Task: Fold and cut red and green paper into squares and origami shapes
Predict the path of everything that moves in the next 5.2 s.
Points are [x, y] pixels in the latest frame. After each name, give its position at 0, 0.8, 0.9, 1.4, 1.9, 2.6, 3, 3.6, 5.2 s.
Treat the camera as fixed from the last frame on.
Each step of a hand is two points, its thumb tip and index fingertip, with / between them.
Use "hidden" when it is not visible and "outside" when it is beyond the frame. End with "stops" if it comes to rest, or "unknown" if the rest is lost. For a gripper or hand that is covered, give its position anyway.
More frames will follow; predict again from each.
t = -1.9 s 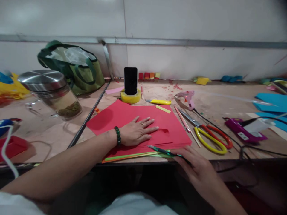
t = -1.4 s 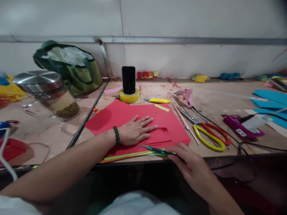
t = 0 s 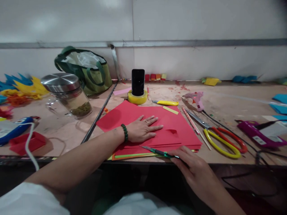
green-handled scissors: [159, 152] [217, 137] [211, 136] [213, 133] stops
red paper square: hidden hidden hidden hidden hidden hidden [147, 132] [147, 132] [145, 140]
red paper strip: hidden [159, 133] [157, 134] [161, 132] [135, 113] [133, 114] [133, 114] hidden hidden
red paper strip: hidden hidden hidden hidden hidden [165, 132] [165, 124] [132, 114] hidden
right hand: [174, 157]/[166, 155] [216, 139]/[210, 132] [208, 138]/[205, 133] [175, 131]/[176, 129] [169, 132]/[173, 125] [174, 130]/[171, 127] [173, 134]/[170, 125] [165, 137]/[163, 130] [189, 134]/[178, 123]

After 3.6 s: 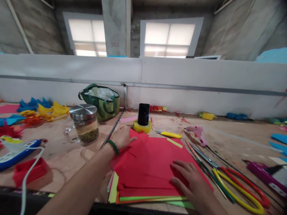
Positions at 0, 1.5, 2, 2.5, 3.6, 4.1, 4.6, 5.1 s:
red paper square: [152, 164] [156, 177] hidden hidden [171, 168] [162, 165] stops
red paper strip: [138, 144] hidden [131, 140] stops
small orange paper piece: hidden hidden [105, 156] [132, 128] hidden hidden hidden hidden
left hand: [137, 138]/[133, 131] [156, 146]/[156, 147] [104, 158]/[106, 152] [136, 134]/[136, 133] [160, 166]/[153, 168] [159, 167]/[150, 167] [157, 162]/[154, 160] [161, 162]/[163, 149]
right hand: [172, 176]/[169, 166] [197, 174]/[186, 160] unknown

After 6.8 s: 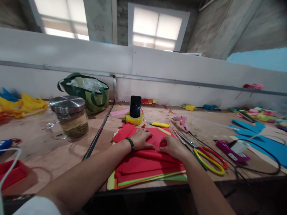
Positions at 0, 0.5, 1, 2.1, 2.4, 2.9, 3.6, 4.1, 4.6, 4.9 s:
red paper square: [156, 152] [155, 152] [155, 153] [155, 151] [154, 144] [158, 152] [158, 147] [163, 154] stops
left hand: [156, 149]/[151, 138] [156, 149]/[151, 137] [156, 150]/[159, 139] [155, 145]/[151, 127] [151, 131]/[150, 128] [156, 138]/[157, 124] [159, 133]/[153, 137] [160, 142]/[158, 142] stops

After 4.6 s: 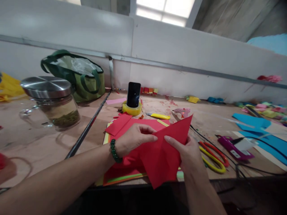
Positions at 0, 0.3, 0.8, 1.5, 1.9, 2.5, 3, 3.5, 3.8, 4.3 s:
red paper square: [161, 152] [161, 152] [161, 152] [164, 156] [164, 157] [166, 158] [162, 162] [157, 153] [152, 150] [149, 149]
left hand: [159, 139]/[157, 136] [160, 137]/[158, 138] [159, 137]/[157, 138] [160, 140]/[158, 143] [160, 141]/[159, 144] [161, 144]/[157, 149] [162, 143]/[159, 146] [157, 137]/[153, 140] [151, 133]/[148, 134] [149, 132]/[145, 134]
right hand: [165, 136]/[170, 130] [164, 136]/[170, 129] [164, 136]/[169, 130] [197, 125]/[198, 118] [202, 127]/[204, 120] [211, 128]/[212, 119] [196, 129]/[189, 119] [177, 130]/[178, 121] [168, 129]/[169, 122] [158, 141]/[162, 131]

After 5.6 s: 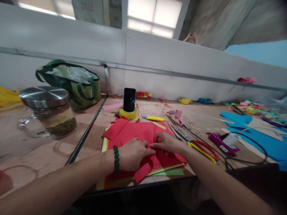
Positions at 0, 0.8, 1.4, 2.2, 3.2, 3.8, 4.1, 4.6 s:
red paper square: [155, 156] [152, 151] [151, 154] [147, 154] [146, 152] [147, 146] [147, 154] [144, 147]
left hand: [141, 159]/[154, 155] [145, 165]/[155, 156] [143, 171]/[154, 161] [144, 176]/[155, 166] [141, 180]/[156, 167] [128, 141]/[125, 128] [134, 154]/[142, 154] [132, 152]/[127, 158]
right hand: [150, 145]/[156, 145] [155, 126]/[161, 132] [148, 140]/[157, 141] [150, 138]/[160, 140] [141, 145]/[141, 135] [152, 122]/[154, 122] [161, 157]/[153, 153] [155, 152]/[157, 150]

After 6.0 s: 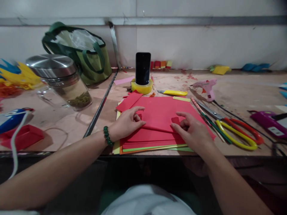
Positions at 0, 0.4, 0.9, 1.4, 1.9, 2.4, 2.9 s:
left hand: [145, 122]/[145, 109] [145, 122]/[146, 111] [146, 121]/[147, 112] [145, 123]/[149, 114] [145, 124]/[149, 117] [144, 125]/[149, 118] [145, 125]/[155, 117]

